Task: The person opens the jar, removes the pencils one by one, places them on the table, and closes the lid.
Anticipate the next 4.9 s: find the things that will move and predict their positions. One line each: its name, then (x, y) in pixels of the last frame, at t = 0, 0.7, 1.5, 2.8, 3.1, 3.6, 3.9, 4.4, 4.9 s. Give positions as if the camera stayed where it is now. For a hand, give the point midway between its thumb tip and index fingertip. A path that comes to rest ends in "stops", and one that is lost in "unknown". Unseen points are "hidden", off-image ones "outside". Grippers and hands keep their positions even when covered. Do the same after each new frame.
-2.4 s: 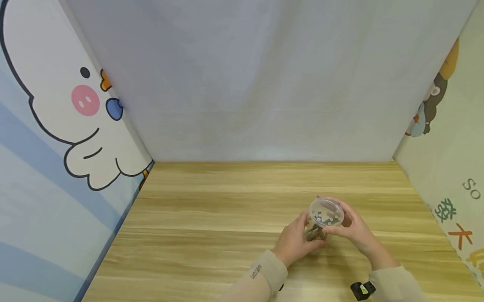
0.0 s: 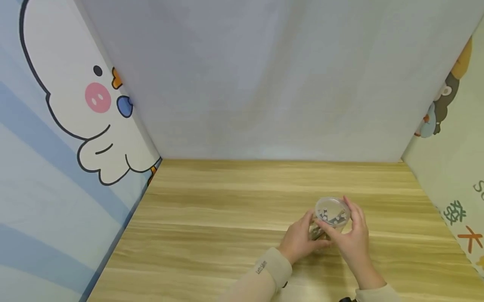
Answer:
clear plastic jar lid: (333, 211) (333, 211) (333, 211) (345, 207) (355, 207) (372, 210) (375, 216) (383, 228) (378, 234)
right hand: (323, 206) (324, 205) (325, 205) (336, 202) (345, 202) (361, 205) (364, 209) (375, 221) (369, 226)

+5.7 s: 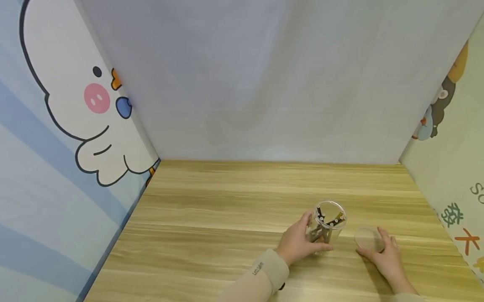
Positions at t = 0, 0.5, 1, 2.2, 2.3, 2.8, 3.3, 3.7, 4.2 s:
yellow pencil: hidden hidden hidden hidden hidden hidden hidden (325, 220) (321, 209)
left hand: (318, 223) (314, 217) (313, 214) (325, 223) (326, 223) (326, 221) (326, 217) (317, 204) (306, 184)
right hand: (359, 231) (361, 223) (338, 220) (320, 213) stops

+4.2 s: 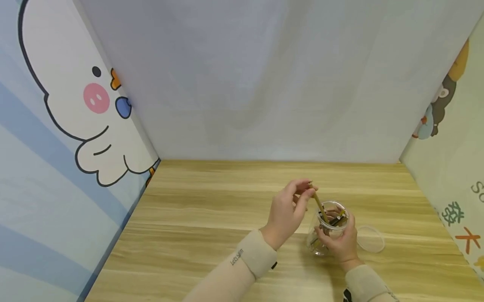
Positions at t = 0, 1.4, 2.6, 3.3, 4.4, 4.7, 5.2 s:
yellow pencil: (321, 208) (285, 211) (289, 230) (296, 238) (295, 246) stops
left hand: (306, 184) (272, 174) (282, 191) (289, 201) (289, 212) stops

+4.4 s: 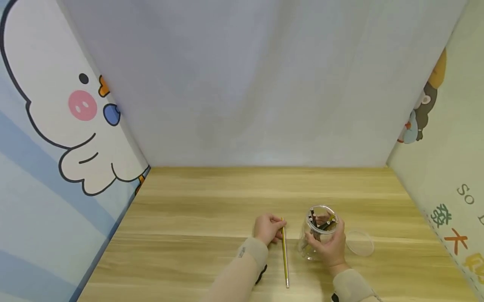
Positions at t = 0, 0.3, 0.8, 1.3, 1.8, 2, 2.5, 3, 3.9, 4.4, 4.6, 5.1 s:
left hand: (280, 217) (280, 220) (280, 221) (281, 221) (281, 219) (280, 219) (280, 218) (280, 217) (281, 201) (288, 197) (293, 199) (307, 207)

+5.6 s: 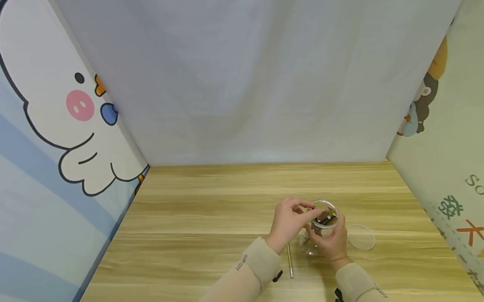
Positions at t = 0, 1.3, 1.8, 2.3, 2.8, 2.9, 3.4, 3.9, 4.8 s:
red pencil: hidden (315, 213) (314, 210) (315, 208) (308, 197) (306, 193) (297, 182) (290, 196) (282, 219)
left hand: (311, 206) (310, 196) (310, 193) (312, 192) (301, 173) (298, 169) (285, 158) (282, 165) (274, 186)

